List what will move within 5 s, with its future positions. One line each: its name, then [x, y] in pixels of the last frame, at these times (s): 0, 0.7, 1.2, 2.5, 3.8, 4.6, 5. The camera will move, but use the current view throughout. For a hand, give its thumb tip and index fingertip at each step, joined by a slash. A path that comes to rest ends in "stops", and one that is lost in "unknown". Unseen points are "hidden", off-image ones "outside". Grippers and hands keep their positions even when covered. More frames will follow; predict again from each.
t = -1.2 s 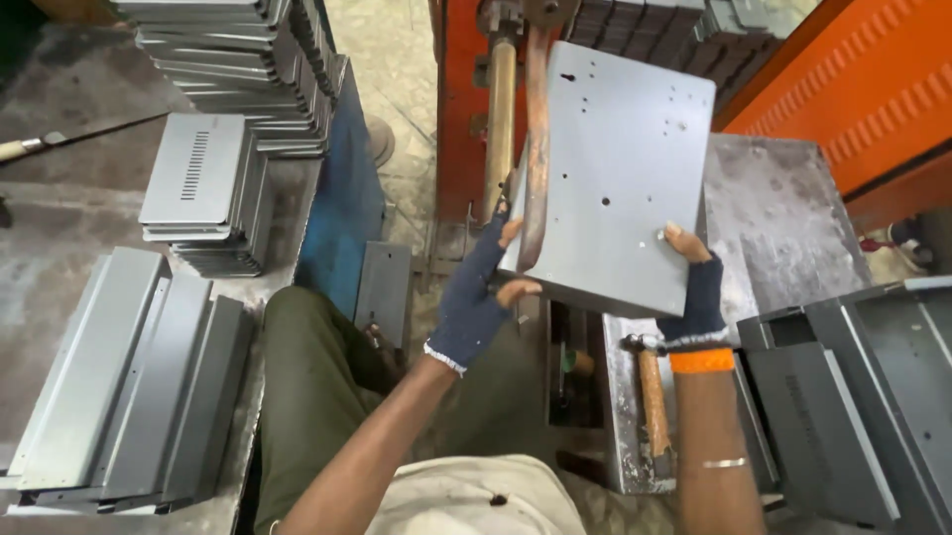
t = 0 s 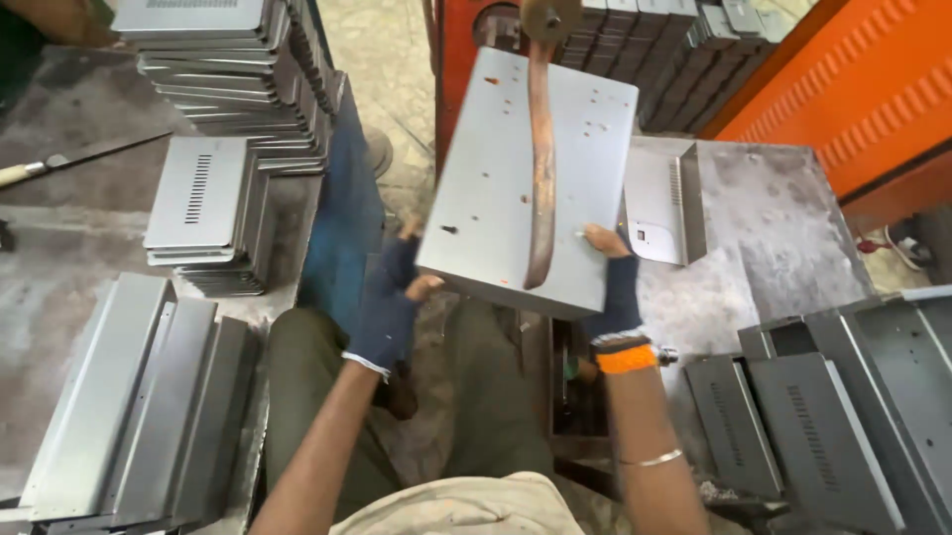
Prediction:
grey sheet-metal enclosure: [533, 181] [524, 170] [535, 298] [624, 262] [490, 343] [420, 197] [418, 195]
left hand: [454, 284]/[422, 218] [448, 260]/[407, 203] [517, 250]/[491, 208] [514, 300]/[496, 237] [389, 292]/[435, 290] [495, 211]/[468, 214] [489, 213]/[471, 214]
right hand: [597, 236]/[583, 231] [600, 238]/[584, 216] [552, 245]/[550, 251] [568, 242]/[576, 252] [607, 303]/[595, 334] [519, 280]/[542, 225] [514, 287]/[542, 229]

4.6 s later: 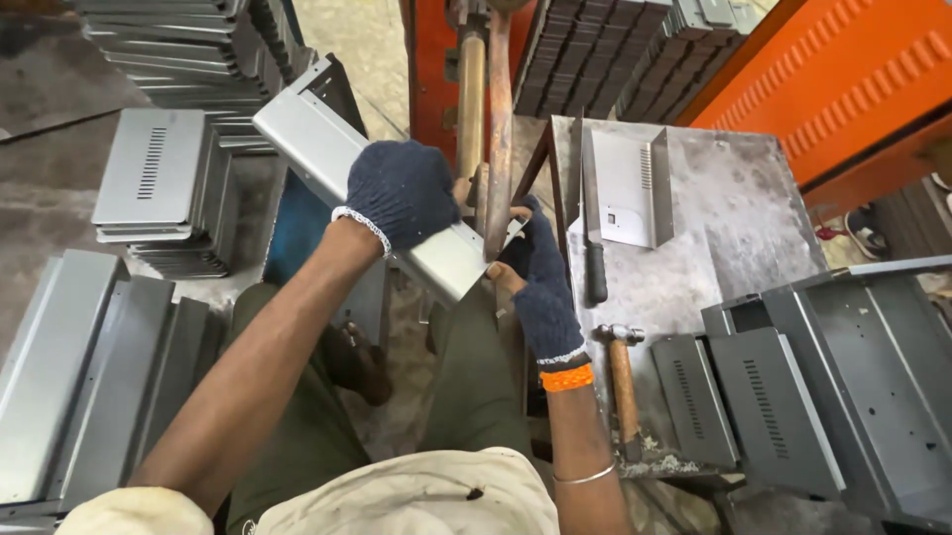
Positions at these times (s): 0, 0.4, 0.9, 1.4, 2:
right hand: [483, 264]/[508, 210] [478, 271]/[507, 214] [471, 273]/[500, 222] [519, 235]/[515, 213] [519, 242]/[520, 220]

